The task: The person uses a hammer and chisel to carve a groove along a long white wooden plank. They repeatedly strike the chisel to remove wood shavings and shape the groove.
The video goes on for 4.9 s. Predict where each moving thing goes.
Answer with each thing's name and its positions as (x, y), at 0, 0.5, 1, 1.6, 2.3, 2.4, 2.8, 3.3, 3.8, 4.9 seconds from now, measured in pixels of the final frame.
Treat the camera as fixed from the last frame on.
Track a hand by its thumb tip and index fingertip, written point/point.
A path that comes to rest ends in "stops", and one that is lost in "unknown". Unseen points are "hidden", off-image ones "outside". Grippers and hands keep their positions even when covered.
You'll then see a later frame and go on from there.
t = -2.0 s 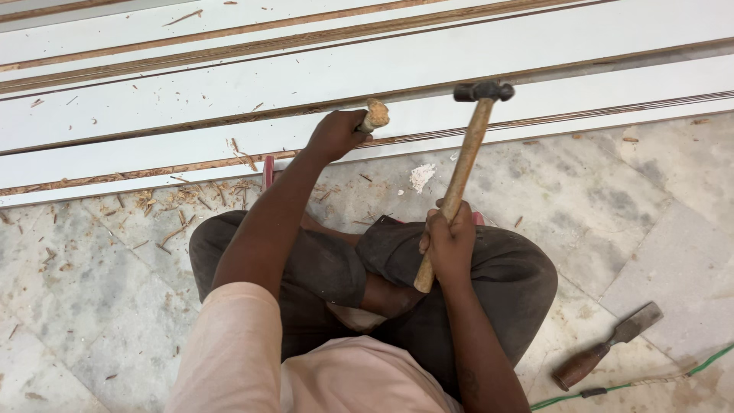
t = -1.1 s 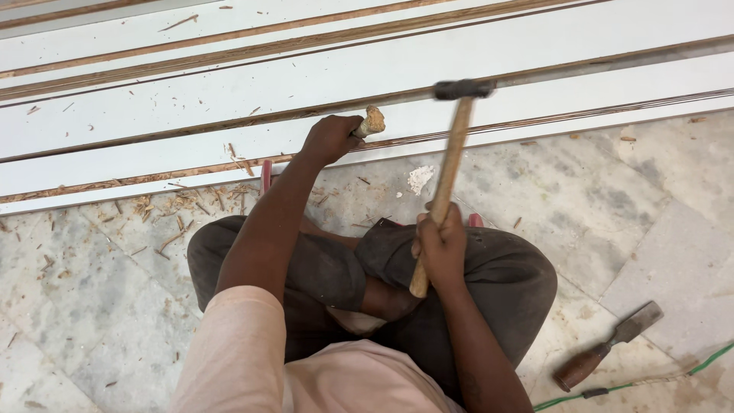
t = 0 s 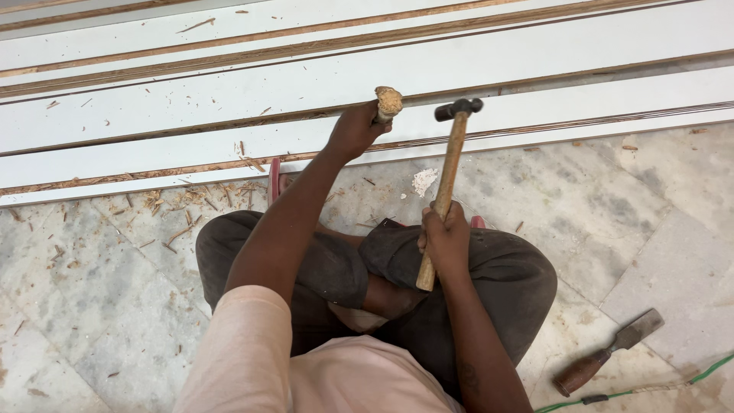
ball-peen hammer with wooden handle: (450, 170) (443, 170) (442, 169) (441, 169) (441, 167) (442, 166) (442, 166) (439, 163) (409, 169) (451, 165)
chisel with pale mushroomed handle: (381, 116) (376, 119) (373, 119) (372, 121) (370, 123) (370, 122) (370, 124) (368, 123) (371, 122) (411, 133)
left hand: (392, 126)/(385, 117) (388, 128)/(381, 122) (387, 129)/(380, 122) (385, 129)/(379, 122) (384, 130)/(378, 122) (384, 130)/(378, 121) (383, 130)/(379, 121) (381, 129)/(377, 121) (381, 133)/(375, 126) (406, 142)/(404, 134)
right hand: (426, 210)/(430, 209) (421, 209)/(426, 208) (420, 209)/(425, 209) (420, 210)/(425, 209) (421, 209)/(425, 207) (420, 209)/(426, 206) (421, 208)/(425, 207) (419, 209)/(424, 205) (413, 218)/(428, 211) (435, 210)/(439, 213)

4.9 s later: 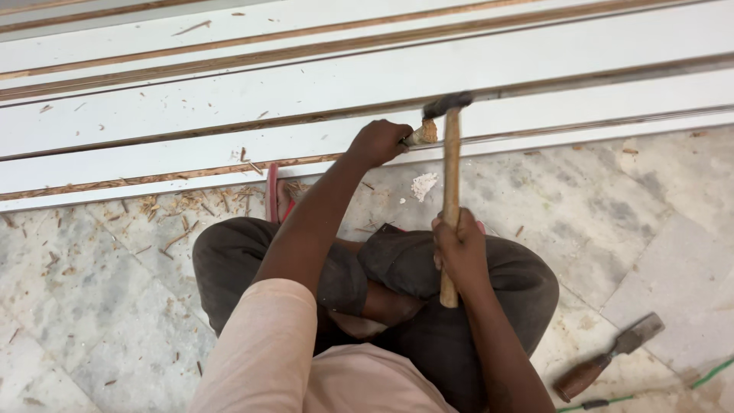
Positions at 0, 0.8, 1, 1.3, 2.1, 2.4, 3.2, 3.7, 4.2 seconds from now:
ball-peen hammer with wooden handle: (452, 174) (503, 166) (480, 170) (481, 168) (477, 170) stops
chisel with pale mushroomed handle: (412, 139) (384, 124) (393, 128) (398, 128) (360, 131) (357, 132) (350, 157) (350, 139) (383, 129)
left hand: (406, 149)/(405, 140) (383, 137)/(381, 125) (393, 139)/(390, 132) (402, 140)/(394, 133) (389, 143)/(364, 117) (387, 142)/(362, 119) (383, 159)/(362, 149) (374, 146)/(365, 139) (397, 142)/(382, 134)
right hand: (435, 219)/(439, 222) (463, 209)/(464, 209) (450, 211)/(451, 210) stops

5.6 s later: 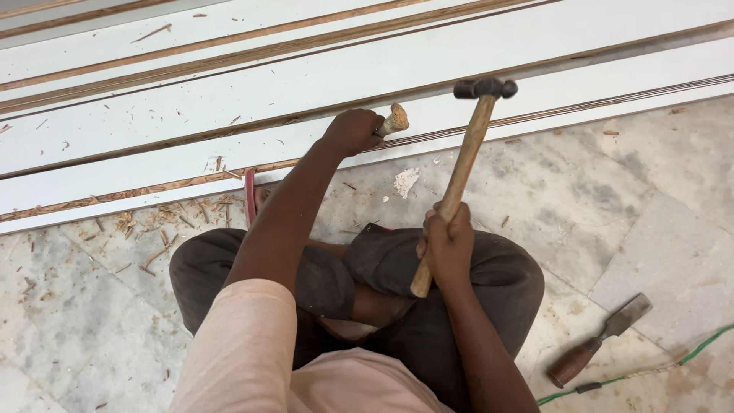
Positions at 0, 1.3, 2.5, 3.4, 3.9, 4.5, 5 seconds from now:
ball-peen hammer with wooden handle: (464, 163) (430, 177) (462, 165) (458, 166) (491, 157) (472, 159) (474, 156)
chisel with pale mushroomed handle: (384, 127) (383, 127) (387, 133) (368, 128) (378, 127) (367, 129) (372, 130)
left hand: (380, 145)/(377, 135) (384, 143)/(378, 132) (387, 150)/(381, 141) (370, 146)/(363, 135) (381, 144)/(376, 131) (375, 145)/(362, 138) (377, 146)/(370, 134)
right hand: (427, 214)/(431, 215) (416, 217)/(420, 218) (434, 209)/(435, 208) (432, 216)/(434, 214) (452, 213)/(452, 206) (438, 214)/(439, 208) (432, 214)/(434, 210)

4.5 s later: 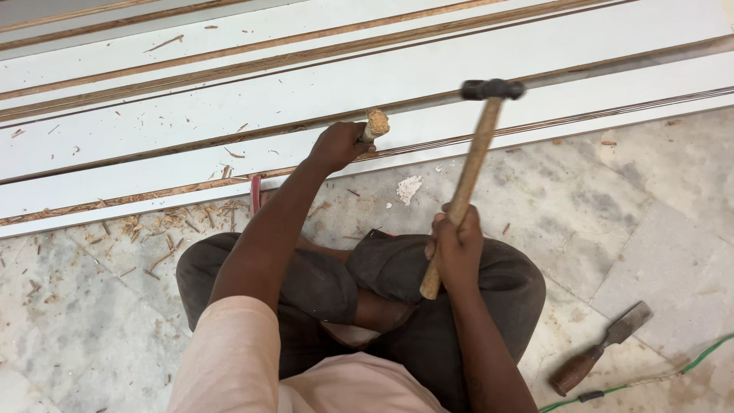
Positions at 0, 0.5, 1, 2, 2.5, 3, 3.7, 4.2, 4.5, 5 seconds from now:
ball-peen hammer with wooden handle: (474, 164) (475, 162) (434, 180) (506, 161) (479, 133) (453, 138) (488, 160) (548, 157) (542, 158) (471, 184)
chisel with pale mushroomed handle: (368, 133) (373, 134) (377, 139) (344, 138) (332, 123) (388, 149) (401, 146) (400, 152) stops
left hand: (376, 149)/(363, 142) (378, 150)/(371, 139) (380, 153)/(374, 143) (354, 143)/(348, 135) (352, 123)/(355, 122) (404, 157)/(400, 142) (418, 149)/(411, 143) (419, 153)/(412, 145) (417, 151)/(411, 143) (414, 154)/(408, 148)
right hand: (440, 218)/(441, 212) (434, 218)/(436, 214) (413, 226)/(415, 225) (445, 225)/(454, 211) (436, 188)/(444, 181) (421, 192)/(428, 187) (463, 216)/(470, 210) (502, 214)/(509, 206) (487, 227)/(497, 216) (462, 235)/(464, 229)

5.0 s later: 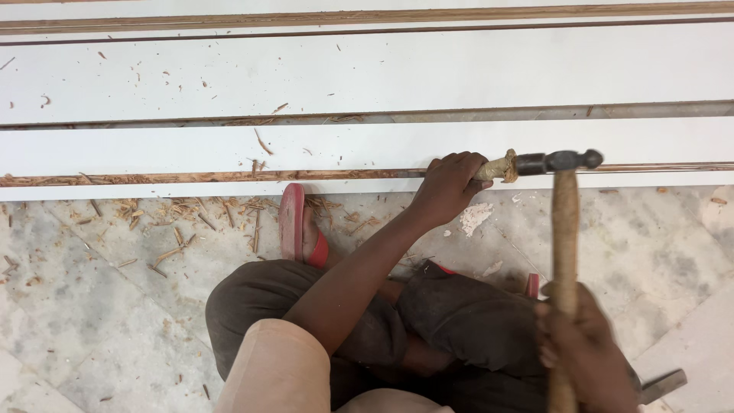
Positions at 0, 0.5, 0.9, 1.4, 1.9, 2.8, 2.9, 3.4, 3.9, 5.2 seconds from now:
ball-peen hammer with wooden handle: (564, 247) (657, 232) (620, 238) (554, 254) (568, 243) (619, 218) (578, 225) (563, 242) (563, 233) (545, 229)
chisel with pale mushroomed handle: (464, 171) (465, 170) (463, 169) (448, 167) (457, 169) (445, 163) (446, 162) (440, 141) (444, 127) (445, 134)
left hand: (490, 182)/(481, 170) (488, 182)/(481, 169) (488, 180)/(480, 170) (472, 178)/(464, 170) (483, 181)/(468, 174) (457, 174)/(452, 165) (457, 174)/(451, 164) (451, 146)/(439, 122) (453, 140)/(462, 126) (452, 146)/(462, 138)
right hand: (545, 306)/(544, 295) (572, 300)/(581, 287) (550, 298)/(554, 291) (539, 302)/(537, 287) (531, 295)/(536, 286) (554, 290)/(558, 276) (517, 290)/(519, 277) (529, 287)/(531, 277) (527, 273)/(530, 264) (515, 273)/(517, 258)

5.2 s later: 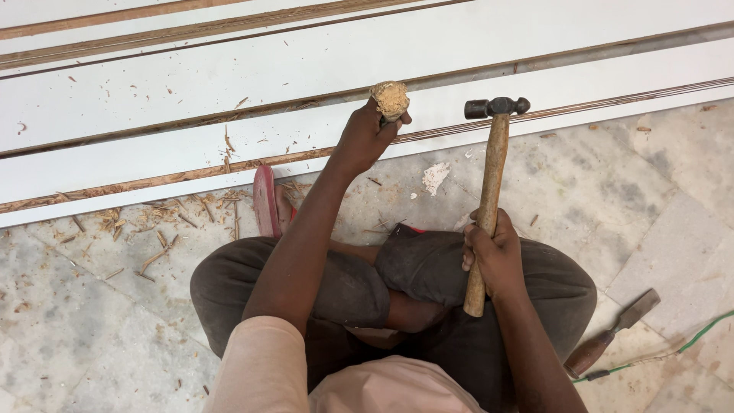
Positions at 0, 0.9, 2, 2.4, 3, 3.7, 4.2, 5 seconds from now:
ball-peen hammer with wooden handle: (491, 184) (548, 148) (530, 172) (525, 158) (499, 183) (591, 165) (512, 171) (499, 176)
chisel with pale mushroomed handle: (387, 114) (387, 119) (396, 109) (413, 110) (417, 113) (423, 109) (421, 110) (413, 109)
left hand: (395, 123)/(403, 115) (395, 128)/(402, 128) (410, 120)/(405, 109) (420, 124)/(410, 105) (406, 126)/(414, 109) (420, 124)/(423, 105) (415, 126)/(419, 108) (409, 126)/(411, 108)
right hand: (471, 228)/(472, 216) (500, 238)/(518, 221) (497, 232)/(503, 224) (484, 221)/(491, 210) (481, 223)/(482, 211) (529, 218)/(535, 204) (475, 219)/(478, 208) (470, 219)/(473, 208)

